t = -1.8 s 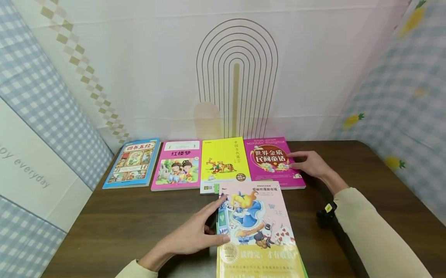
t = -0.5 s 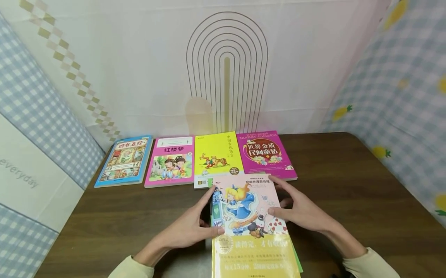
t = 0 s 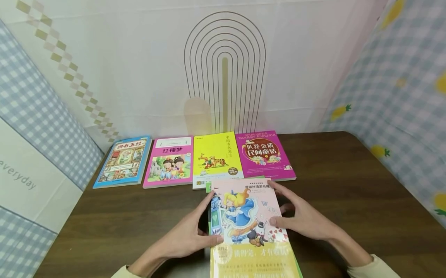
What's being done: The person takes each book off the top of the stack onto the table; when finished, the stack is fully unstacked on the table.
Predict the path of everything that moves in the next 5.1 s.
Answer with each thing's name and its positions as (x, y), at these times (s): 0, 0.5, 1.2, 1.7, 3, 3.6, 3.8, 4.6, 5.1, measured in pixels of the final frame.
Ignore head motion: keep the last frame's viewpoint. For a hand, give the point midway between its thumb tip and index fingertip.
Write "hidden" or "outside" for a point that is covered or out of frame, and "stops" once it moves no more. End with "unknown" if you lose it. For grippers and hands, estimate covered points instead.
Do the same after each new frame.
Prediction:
pink and yellow Alice in Wonderland book: (251, 228) (262, 228) (277, 229) (285, 228) (335, 175) (340, 158) (336, 161) (326, 157) (319, 153)
right hand: (269, 201) (278, 204) (290, 209) (298, 206) (353, 164) (353, 148) (348, 151) (339, 153) (334, 149)

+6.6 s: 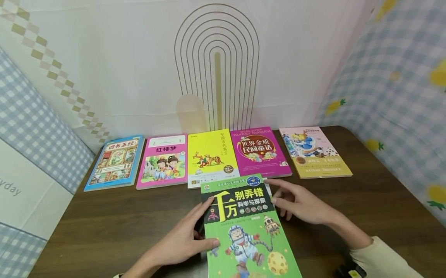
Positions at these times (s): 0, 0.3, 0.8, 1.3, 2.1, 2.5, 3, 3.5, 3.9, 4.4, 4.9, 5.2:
green astronaut science book: (245, 229) (246, 229) (235, 231) (234, 233) (230, 234) (227, 231) (224, 231) (211, 231) (186, 237) (144, 252) (106, 260) (95, 253)
left hand: (219, 216) (219, 215) (212, 214) (210, 218) (205, 217) (203, 216) (200, 221) (187, 226) (161, 230) (117, 243) (82, 249) (71, 246)
right hand: (270, 188) (270, 193) (268, 203) stops

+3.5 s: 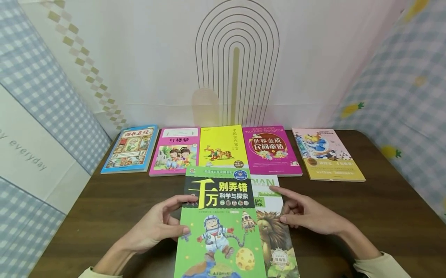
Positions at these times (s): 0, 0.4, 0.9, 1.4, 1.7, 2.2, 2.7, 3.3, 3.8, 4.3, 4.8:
green astronaut science book: (219, 222) (195, 225) (154, 235) (118, 240) (108, 232) (97, 230) stops
Wizard of Oz book with lion cover: (272, 227) (272, 227) (272, 227) (272, 227) (272, 227) (272, 227) (272, 227) (272, 227) (272, 227) (256, 224) (254, 224)
left hand: (196, 214) (171, 216) (129, 225) (97, 227) (87, 223) (80, 220) (80, 217) (133, 206) (216, 207) (233, 213) (230, 213)

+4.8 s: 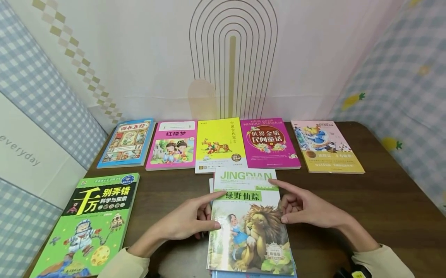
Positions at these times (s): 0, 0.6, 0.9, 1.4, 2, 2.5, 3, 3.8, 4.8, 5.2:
Wizard of Oz book with lion cover: (248, 219) (240, 222) (240, 222) (233, 224) (233, 225) (213, 220) (190, 221) (158, 223) (161, 222) (163, 222)
left hand: (227, 207) (217, 210) (218, 210) (209, 214) (210, 215) (191, 212) (165, 213) (137, 216) (144, 216) (145, 219)

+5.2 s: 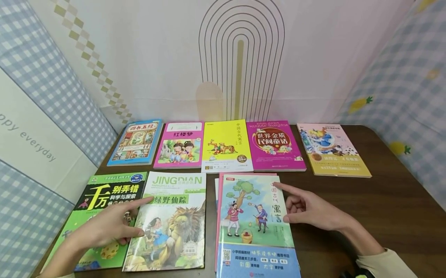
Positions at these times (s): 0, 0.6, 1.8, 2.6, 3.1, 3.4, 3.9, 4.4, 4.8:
teal and blue fables book with tree cover: (255, 225) (255, 225) (255, 225) (265, 227) (268, 227) (281, 223) (330, 206) (331, 220) (325, 219)
left hand: (153, 216) (174, 212) (224, 210) stops

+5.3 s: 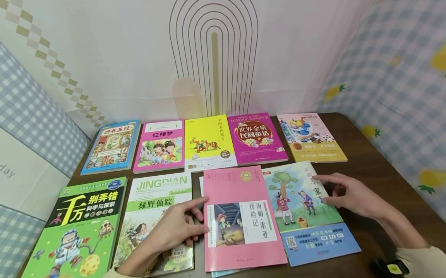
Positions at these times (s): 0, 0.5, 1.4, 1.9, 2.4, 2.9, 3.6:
pink Tom Sawyer book: (241, 216) (241, 216) (241, 216) (241, 216) (241, 216) (241, 220) (255, 216)
right hand: (318, 188) (294, 186) (260, 201) (263, 197) (260, 195) (258, 197) (273, 203)

